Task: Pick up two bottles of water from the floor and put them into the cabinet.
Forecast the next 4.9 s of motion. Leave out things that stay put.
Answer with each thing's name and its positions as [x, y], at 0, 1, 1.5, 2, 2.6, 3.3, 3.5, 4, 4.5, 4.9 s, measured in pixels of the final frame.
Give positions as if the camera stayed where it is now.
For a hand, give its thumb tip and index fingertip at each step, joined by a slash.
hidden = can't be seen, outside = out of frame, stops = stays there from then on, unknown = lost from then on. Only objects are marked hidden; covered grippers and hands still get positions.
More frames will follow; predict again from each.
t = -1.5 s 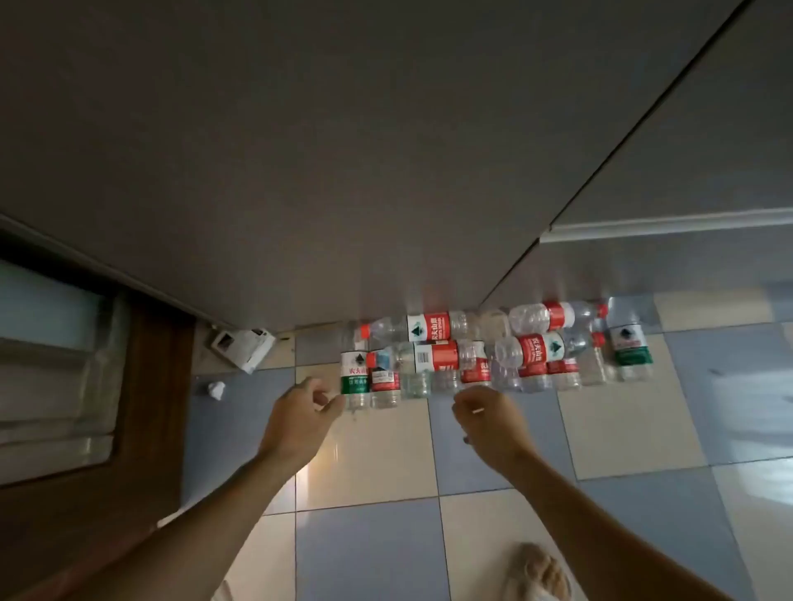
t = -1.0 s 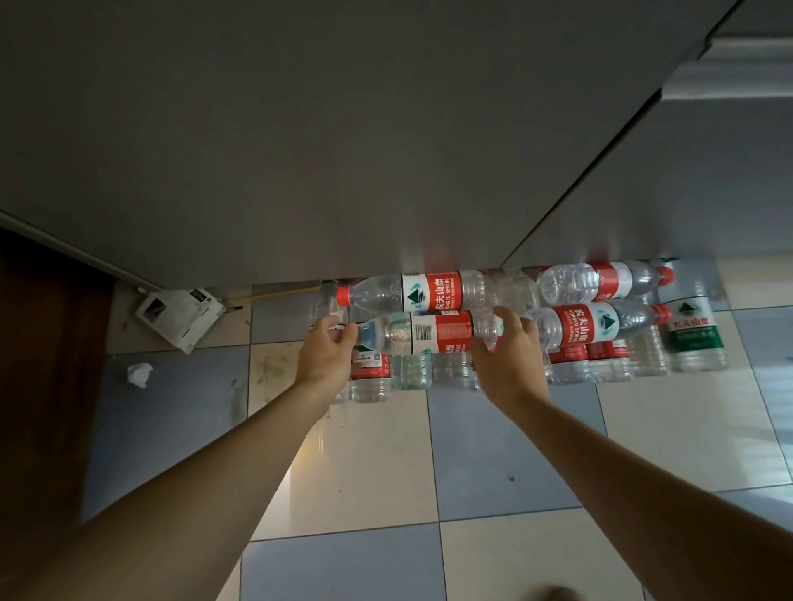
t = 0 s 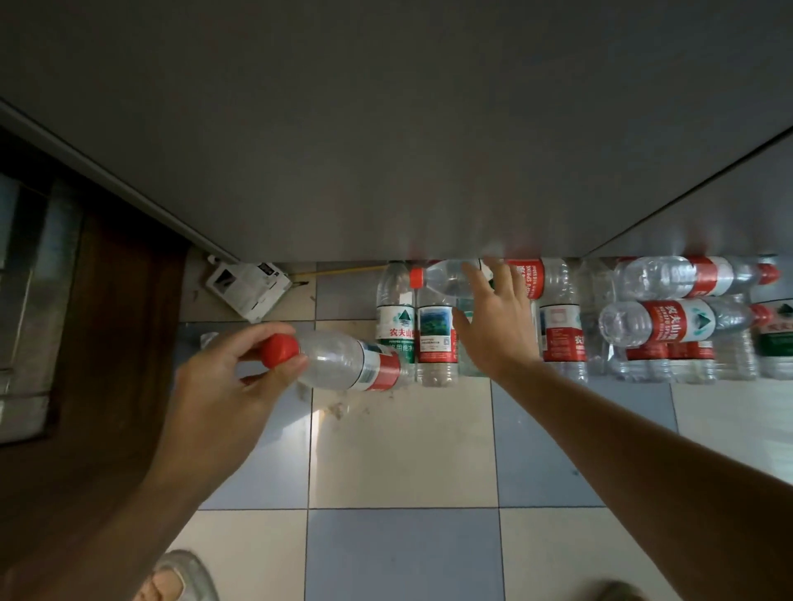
red-capped water bottle with red label: [342, 361] [287, 360] [256, 363] [266, 365] [219, 333] hidden hidden hidden hidden hidden
red-capped water bottle with red label: [496, 278] [417, 272] [327, 309] [335, 308] [406, 282] hidden hidden hidden hidden hidden
left hand: [304, 369]/[296, 334] [288, 372]/[269, 349] [282, 377]/[252, 336] [309, 368]/[278, 353] [305, 372]/[254, 312] unknown
right hand: [452, 306]/[465, 259] [387, 297]/[418, 246] [309, 333]/[324, 285] [316, 337]/[337, 286] [348, 349]/[393, 246] unknown

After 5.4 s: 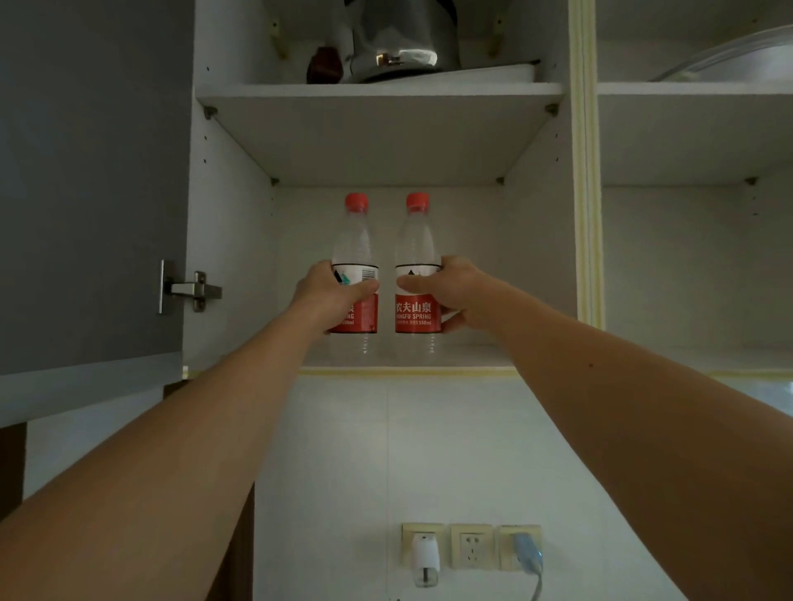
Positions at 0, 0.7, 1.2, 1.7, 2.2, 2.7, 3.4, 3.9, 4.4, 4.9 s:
red-capped water bottle with red label: [354, 275] [359, 278] [392, 380] hidden hidden hidden hidden hidden hidden hidden
left hand: [378, 282]/[353, 275] [371, 284]/[347, 280] [617, 560]/outside unknown
right hand: [393, 283]/[413, 283] [433, 295]/[451, 277] outside unknown

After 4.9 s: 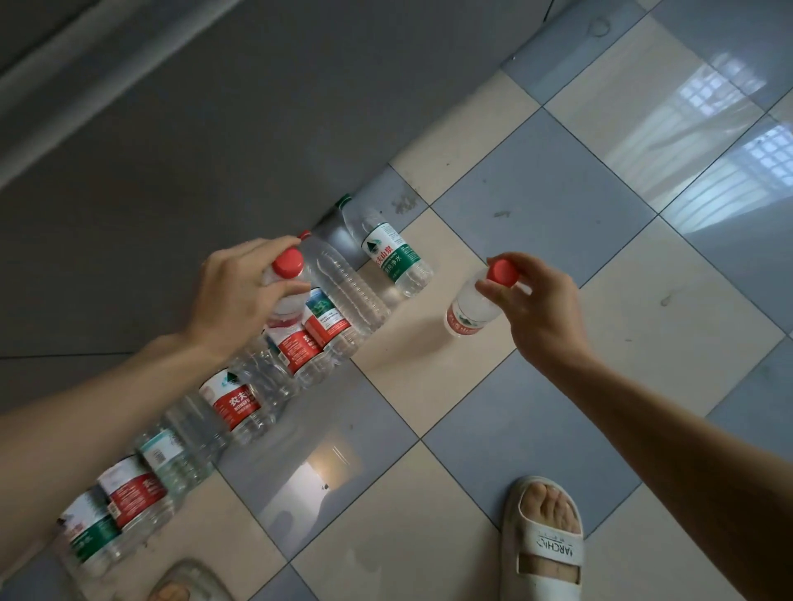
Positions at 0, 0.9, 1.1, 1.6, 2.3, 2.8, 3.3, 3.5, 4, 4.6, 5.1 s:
red-capped water bottle with red label: [477, 301] [541, 269] [536, 270] [536, 264] [608, 251] hidden hidden hidden hidden hidden hidden
red-capped water bottle with red label: [286, 292] [481, 278] [486, 280] [481, 280] [451, 284] hidden hidden hidden hidden hidden hidden
left hand: [307, 287]/[295, 244] [492, 291]/[483, 259] [498, 306]/[467, 243] [498, 301]/[472, 267] [503, 311]/[434, 254] unknown
right hand: [477, 282]/[487, 267] [531, 283]/[566, 241] [525, 300]/[567, 259] [509, 287]/[534, 252] [560, 298]/[606, 223] unknown

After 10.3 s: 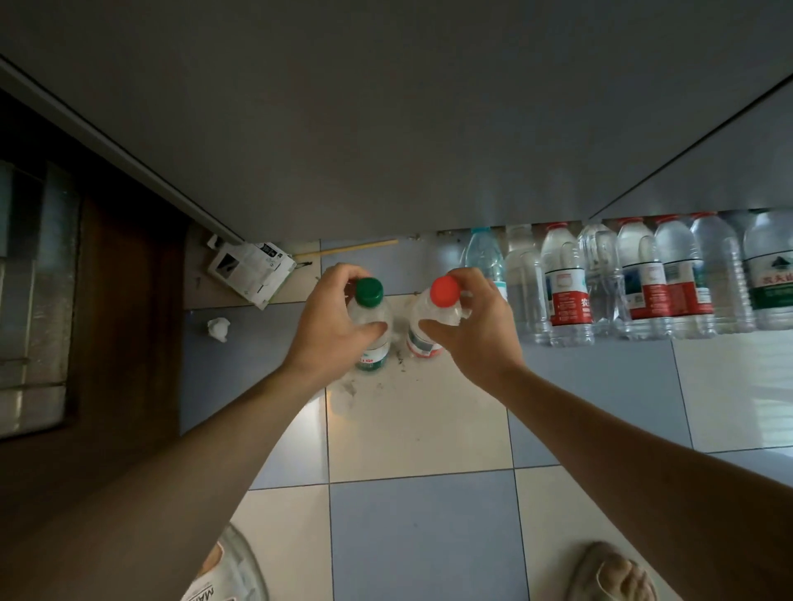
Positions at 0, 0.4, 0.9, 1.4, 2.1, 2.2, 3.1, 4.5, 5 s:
green-capped water bottle with green label: [370, 325] [355, 337] [356, 331] [352, 338] hidden hidden hidden hidden hidden
red-capped water bottle with landscape picture label: [432, 318] [429, 324] [428, 321] [462, 334] hidden hidden hidden hidden hidden
left hand: [384, 329]/[371, 285] [376, 350]/[351, 317] [391, 356]/[353, 316] [392, 370]/[353, 330] unknown
right hand: [418, 325]/[439, 285] [413, 332]/[432, 296] [404, 348]/[429, 303] [428, 371]/[456, 322] unknown

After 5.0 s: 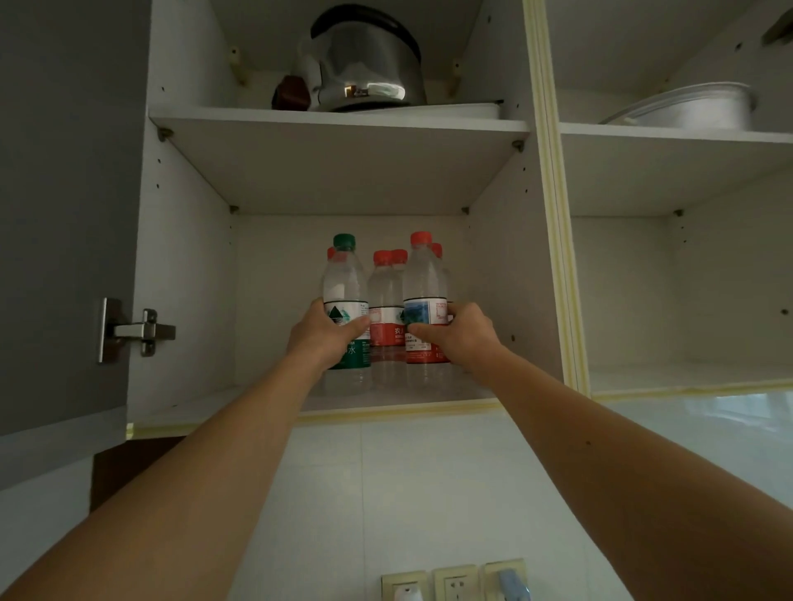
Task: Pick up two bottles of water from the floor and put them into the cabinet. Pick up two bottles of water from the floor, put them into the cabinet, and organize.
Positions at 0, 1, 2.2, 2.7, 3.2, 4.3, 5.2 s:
green-capped water bottle with green label: [346, 313] [480, 349] hidden hidden hidden hidden hidden
red-capped water bottle with landscape picture label: [425, 311] [586, 338] hidden hidden hidden hidden hidden
left hand: [370, 315]/[340, 305] [660, 436]/[644, 475] unknown
right hand: [410, 326]/[428, 316] outside/[790, 563] unknown

